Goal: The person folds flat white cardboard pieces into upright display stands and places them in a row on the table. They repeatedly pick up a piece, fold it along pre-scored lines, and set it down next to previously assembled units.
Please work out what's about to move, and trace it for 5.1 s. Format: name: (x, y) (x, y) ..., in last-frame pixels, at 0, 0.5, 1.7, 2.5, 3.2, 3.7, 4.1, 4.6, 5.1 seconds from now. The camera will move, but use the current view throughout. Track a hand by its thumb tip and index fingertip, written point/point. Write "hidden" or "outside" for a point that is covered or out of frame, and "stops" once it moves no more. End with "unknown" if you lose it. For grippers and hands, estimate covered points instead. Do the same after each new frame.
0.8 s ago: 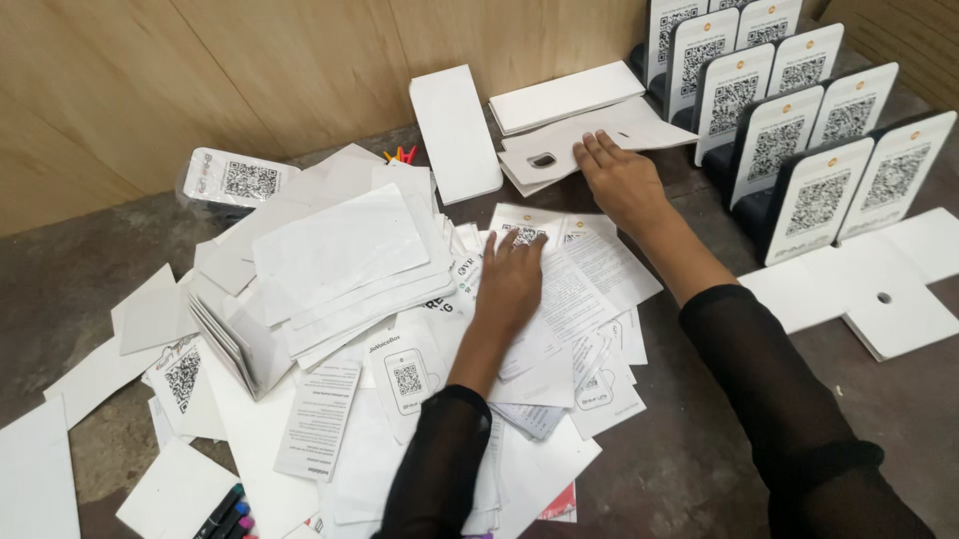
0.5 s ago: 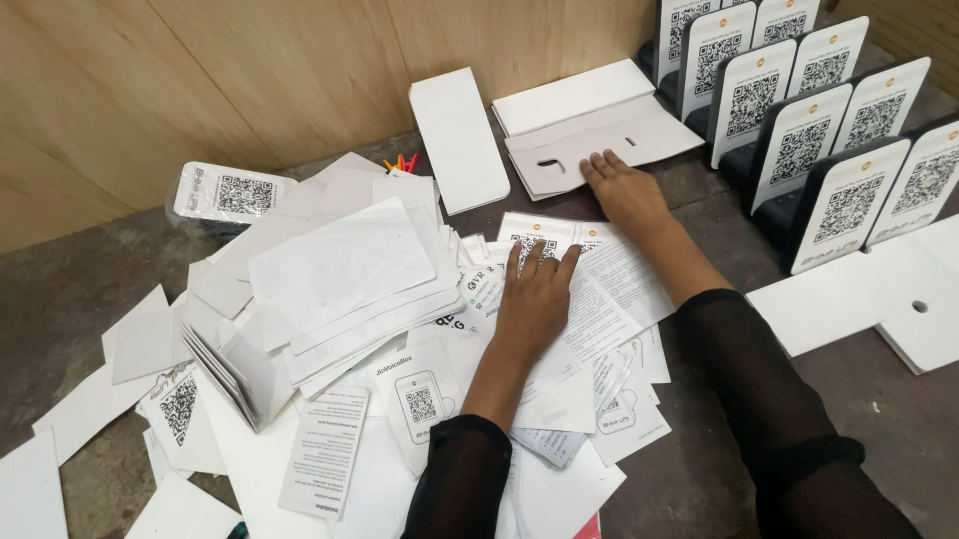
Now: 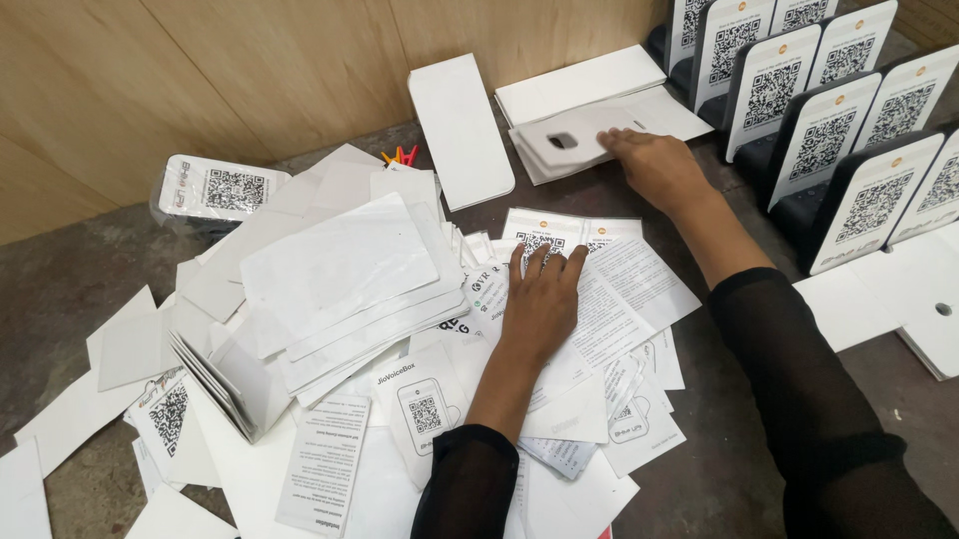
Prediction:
left hand: (562, 283)/(579, 247) (562, 279)/(576, 254) (562, 280)/(573, 266) (549, 298)/(558, 283) (389, 453)/(386, 435) (377, 452)/(375, 437) (319, 461)/(334, 448) (395, 490)/(376, 468) (404, 487)/(396, 461)
right hand: (630, 152)/(602, 135) (600, 161)/(584, 148) (562, 176)/(511, 152) (522, 483)/(500, 456) outside outside outside (476, 528)/(455, 483) outside/(464, 527)

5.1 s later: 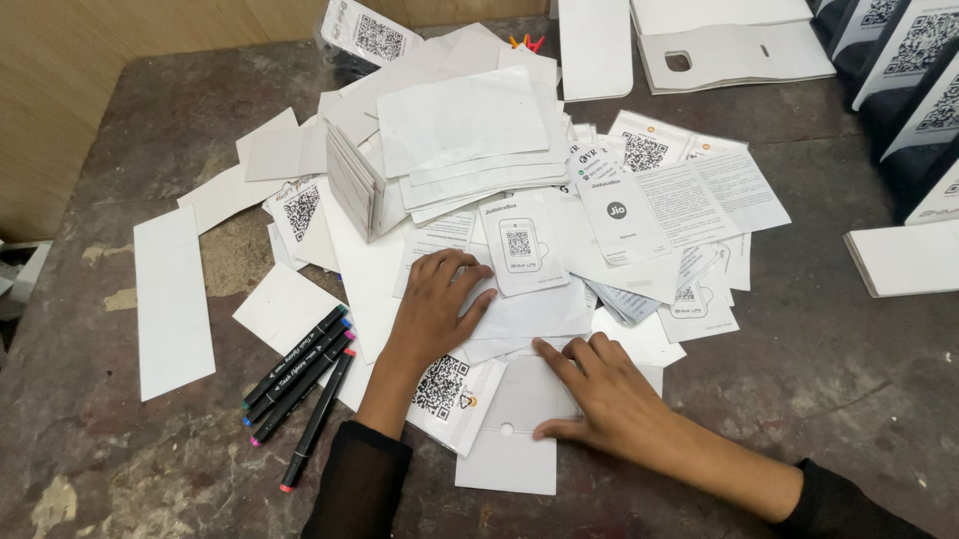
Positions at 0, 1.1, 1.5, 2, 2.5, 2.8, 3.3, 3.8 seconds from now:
T-shaped white cardboard with round hole: (535, 404) (579, 267) (542, 243) (468, 119) (473, 123) (478, 124) (481, 104) (554, 151)
plain white cardboard with flaps: (384, 84) (384, 84) (384, 84) (384, 84) (384, 84) (382, 86) outside (461, 80)
bundle of folded white cards: (355, 180) (355, 180) (355, 180) (346, 180) (368, 218) stops
left hand: (490, 296)/(488, 274) (484, 284)/(487, 274) (388, 235)/(380, 217) (305, 141)/(323, 157) (310, 117)/(293, 115) (335, 114)/(319, 122) outside (337, 118)/(345, 99)
right hand: (537, 443)/(534, 338) (640, 264)/(635, 262) (594, 228)/(585, 206) (500, 135)/(495, 106) (501, 138)/(495, 114) (505, 139)/(506, 107) (503, 140)/(535, 97) (590, 152)/(593, 123)

